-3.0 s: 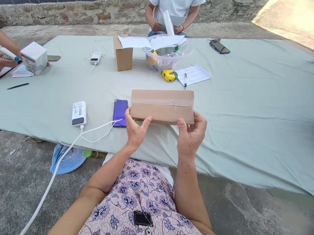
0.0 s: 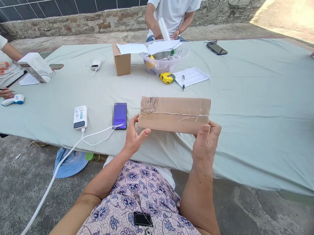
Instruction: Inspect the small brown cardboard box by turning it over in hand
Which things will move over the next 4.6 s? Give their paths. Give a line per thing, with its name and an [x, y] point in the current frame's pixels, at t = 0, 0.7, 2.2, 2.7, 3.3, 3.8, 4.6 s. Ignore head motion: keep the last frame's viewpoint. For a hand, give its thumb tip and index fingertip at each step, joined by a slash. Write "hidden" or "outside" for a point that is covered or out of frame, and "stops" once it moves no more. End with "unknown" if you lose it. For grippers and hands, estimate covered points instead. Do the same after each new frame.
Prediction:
taped brown cardboard box with scribbles: [175, 115] [172, 112] [175, 114] [186, 119] [176, 118] [166, 119] [162, 116]
left hand: [150, 128]/[141, 119] [149, 125]/[137, 116] [143, 130]/[143, 122] [151, 130]/[151, 117] [154, 131]/[140, 111] [164, 146]/[153, 118] [161, 141]/[144, 131]

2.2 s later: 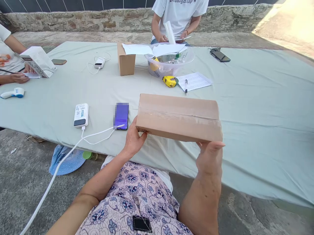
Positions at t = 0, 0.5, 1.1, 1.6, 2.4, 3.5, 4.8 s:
taped brown cardboard box with scribbles: [179, 117] [191, 123] [180, 122] [172, 123] [168, 119] [170, 122] [161, 123]
left hand: [145, 132]/[145, 123] [154, 133]/[153, 120] [157, 134]/[144, 113] [168, 150]/[158, 121] [165, 145]/[148, 133] [147, 138]/[144, 124] [158, 137]/[145, 122]
right hand: [218, 140]/[199, 123] [225, 139]/[219, 124] [192, 135]/[210, 118] [180, 146]/[184, 131] [176, 146]/[195, 127] [175, 142]/[216, 119] [168, 138]/[182, 138]

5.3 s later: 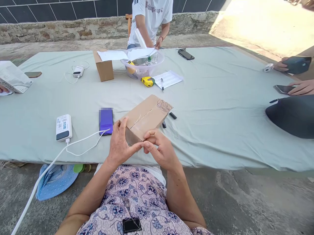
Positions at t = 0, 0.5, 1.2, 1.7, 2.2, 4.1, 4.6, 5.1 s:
taped brown cardboard box with scribbles: [146, 119] [150, 118] [152, 130] [152, 130] [148, 132] [148, 133] [143, 124] [150, 130]
left hand: [144, 141]/[127, 117] [142, 143]/[137, 123] [129, 152]/[126, 124] [129, 139]/[126, 121] [130, 140]/[123, 120] unknown
right hand: [143, 140]/[145, 139] [148, 130]/[178, 108] [190, 124]/[182, 119] [175, 126]/[182, 115] [171, 126]/[176, 116] [175, 123]/[180, 117] [167, 133]/[177, 114] [180, 123]/[179, 116]

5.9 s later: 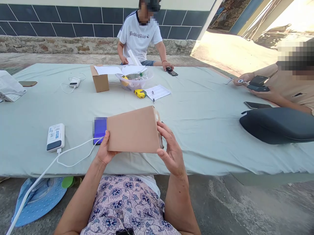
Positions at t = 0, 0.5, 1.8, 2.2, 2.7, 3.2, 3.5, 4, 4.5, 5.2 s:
taped brown cardboard box with scribbles: [134, 131] [137, 129] [143, 152] [135, 133] [133, 126] [141, 132] [142, 135] [138, 143] [144, 143] [137, 143]
left hand: [108, 130]/[116, 130] [108, 131]/[119, 132] [115, 135]/[125, 137] [107, 132]/[116, 130] [108, 132]/[119, 132] [122, 146]/[120, 137] [125, 145]/[124, 139] [113, 133]/[125, 136] [119, 134]/[121, 123] [131, 140]/[123, 126]
right hand: [157, 149]/[158, 127] [157, 150]/[160, 132] [172, 140]/[167, 126] [158, 143]/[158, 122] [155, 145]/[154, 128] [169, 134]/[166, 123] [166, 133]/[165, 123] [160, 138]/[159, 131] [164, 133]/[161, 127] [144, 142]/[149, 128]

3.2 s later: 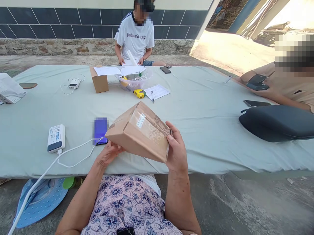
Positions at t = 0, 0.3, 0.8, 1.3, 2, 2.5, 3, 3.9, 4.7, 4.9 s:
taped brown cardboard box with scribbles: [140, 132] [143, 134] [139, 142] [137, 143] [126, 144] [125, 144] [126, 144] [125, 140] [123, 140] [121, 140]
black marker pen: hidden hidden [150, 121] [150, 121] [150, 121] [150, 121] [150, 121] [152, 125] [141, 147] [148, 152]
left hand: [121, 146]/[120, 137] [125, 145]/[123, 139] [112, 133]/[124, 136] [118, 134]/[120, 124] [130, 140]/[122, 126] [130, 140]/[123, 131] [127, 138]/[122, 130] [119, 133]/[115, 126] [114, 125]/[120, 123] [114, 125]/[120, 123]
right hand: [167, 133]/[165, 123] [165, 132]/[164, 122] [159, 137]/[158, 130] [162, 132]/[160, 126] [143, 141]/[148, 128] [142, 139]/[147, 128] [141, 139]/[146, 125] [151, 130]/[150, 128] [139, 152]/[137, 144] [148, 152]/[146, 148]

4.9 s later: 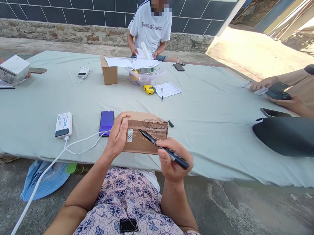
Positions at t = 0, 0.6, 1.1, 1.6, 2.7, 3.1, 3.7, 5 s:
taped brown cardboard box with scribbles: [144, 133] [148, 133] [157, 125] [147, 111] [143, 110] stops
smartphone with purple screen: [106, 123] [106, 123] [106, 123] [106, 123] [110, 122] [135, 124] [146, 127] [132, 125]
black marker pen: [163, 149] [188, 151] [167, 123] [165, 125] stops
left hand: [126, 118]/[131, 116] [126, 118]/[130, 116] [129, 116]/[132, 113] [131, 116]/[133, 111] [113, 132]/[101, 118] [139, 139]/[125, 124] [150, 149]/[132, 126] [134, 141]/[121, 123]
right hand: [161, 149]/[158, 145] [191, 149]/[179, 147] [161, 128]/[160, 126] [156, 130]/[152, 122] [154, 134]/[156, 127] [138, 147]/[137, 132] [141, 151]/[142, 136] [131, 152]/[130, 129]

